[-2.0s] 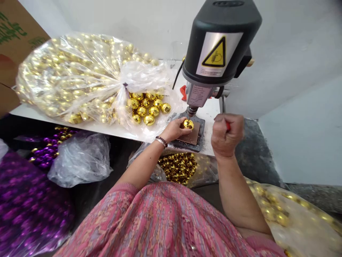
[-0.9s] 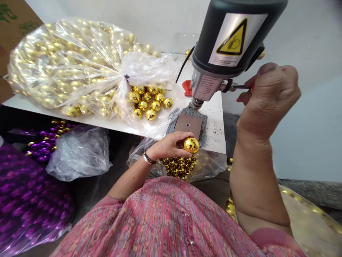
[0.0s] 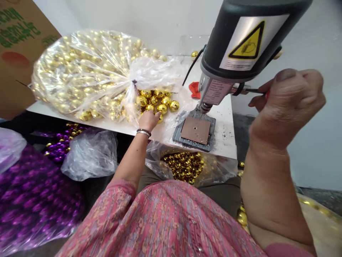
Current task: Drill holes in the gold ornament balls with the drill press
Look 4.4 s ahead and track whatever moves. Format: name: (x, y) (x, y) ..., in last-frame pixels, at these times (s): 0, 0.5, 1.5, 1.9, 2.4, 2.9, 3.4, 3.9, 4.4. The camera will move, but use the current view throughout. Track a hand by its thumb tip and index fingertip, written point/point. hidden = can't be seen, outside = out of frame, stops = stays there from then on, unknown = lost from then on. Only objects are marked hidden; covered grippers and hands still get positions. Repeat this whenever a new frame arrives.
drill press lever with red knob: (259, 91) (258, 91) (257, 91) (260, 105) (252, 112) (249, 103) (261, 87) (260, 89) (258, 90)
gold ornament ball: (159, 118) (175, 122) (198, 124) (198, 123) (198, 124) (198, 125) (198, 147) hidden hidden
gold ornament ball: (162, 109) (162, 109) (162, 109) (162, 109) (162, 109) (162, 109) (162, 109) (164, 108) (179, 119)
left hand: (159, 112)/(156, 116) (177, 124)/(177, 118) (199, 131)/(198, 120) (199, 131)/(198, 120) (199, 131)/(199, 122) (199, 131)/(198, 124) (195, 151)/(202, 133) (165, 110)/(164, 102) (181, 126)/(179, 112)
right hand: (289, 64)/(269, 90) (291, 70)/(267, 93) (283, 72)/(257, 92) (250, 99)/(245, 107) (247, 109)/(239, 113) (258, 103)/(246, 110) (292, 52)/(265, 83) (286, 61)/(267, 89) (287, 64)/(267, 91)

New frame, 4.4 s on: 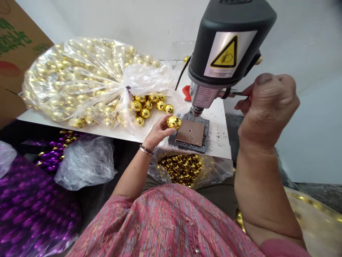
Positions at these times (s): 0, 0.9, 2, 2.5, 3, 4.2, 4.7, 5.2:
drill press lever with red knob: (243, 94) (242, 94) (244, 110) (248, 105) (242, 113) (243, 93) (239, 94) (240, 94)
gold ornament ball: (174, 123) (188, 125) (192, 126) (192, 126) (192, 126) (192, 149) hidden hidden
left hand: (176, 130)/(173, 115) (191, 126)/(190, 122) (193, 131)/(192, 125) (193, 131)/(192, 124) (193, 131)/(192, 124) (191, 160)/(195, 143) (169, 108)/(168, 103) (171, 116)/(168, 111)
right hand: (265, 71)/(251, 95) (261, 70)/(244, 93) (236, 103)/(230, 110) (239, 98)/(234, 107) (234, 109)/(229, 113) (261, 74)/(252, 90) (255, 80)/(248, 98) (257, 80)/(248, 97)

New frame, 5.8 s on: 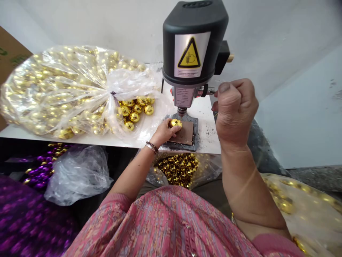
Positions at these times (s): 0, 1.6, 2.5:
drill press lever with red knob: (214, 93) (212, 117) (214, 95)
left hand: (180, 126)/(177, 124) (184, 133)/(182, 123) (153, 111)/(147, 108)
right hand: (224, 79)/(219, 95) (208, 116)/(207, 118) (223, 91)/(219, 101)

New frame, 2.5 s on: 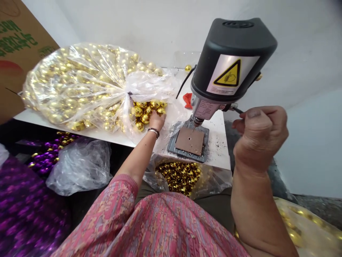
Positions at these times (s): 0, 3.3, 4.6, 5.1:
drill press lever with red knob: (239, 111) (246, 101) (248, 117) (244, 106)
gold ornament ball: (161, 111) (192, 135) (191, 134) (188, 178)
left hand: (164, 115)/(158, 110) (195, 142)/(194, 132) (195, 142)/(194, 134) (187, 145)/(186, 134)
right hand: (251, 110)/(242, 117) (260, 66)/(272, 89) (248, 113)/(242, 120) (258, 90)/(257, 103)

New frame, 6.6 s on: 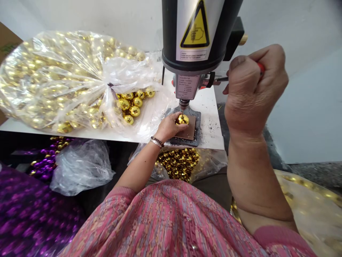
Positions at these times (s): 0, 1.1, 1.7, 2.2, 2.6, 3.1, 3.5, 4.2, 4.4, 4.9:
drill press lever with red knob: (226, 79) (224, 104) (224, 94) (224, 86) (225, 80) (226, 80) (234, 78) (235, 79) (235, 80) (231, 94)
gold ornament ball: hidden hidden hidden hidden (135, 104) (156, 119) (174, 120) (179, 118) (179, 121) (183, 119)
left hand: (186, 126)/(183, 115) (187, 127)/(185, 119) (185, 132)/(183, 122) (150, 121)/(152, 115) (133, 113)/(136, 107) (152, 116)/(157, 115) (178, 122)/(177, 119) (182, 125)/(181, 119) (183, 126)/(182, 120) (186, 127)/(184, 120)
right hand: (245, 55)/(240, 75) (220, 105)/(216, 107) unknown

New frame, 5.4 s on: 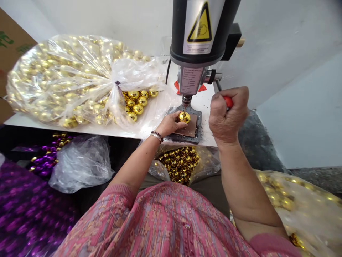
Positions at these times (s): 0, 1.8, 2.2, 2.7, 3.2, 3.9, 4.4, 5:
drill press lever with red knob: (224, 97) (230, 72) (229, 69) (229, 64) (228, 60) (228, 92) (223, 97) (230, 71)
gold ornament ball: hidden (157, 111) (172, 116) (179, 116) (184, 118) (185, 118) (185, 118) (186, 148)
left hand: (187, 125)/(186, 116) (158, 116)/(157, 110) (176, 118)/(175, 117) (183, 121)/(180, 115) (186, 125)/(185, 112) (187, 126)/(185, 114) (187, 126)/(186, 114) (181, 140)/(183, 125)
right hand: (217, 94)/(217, 100) (235, 52)/(240, 67) unknown

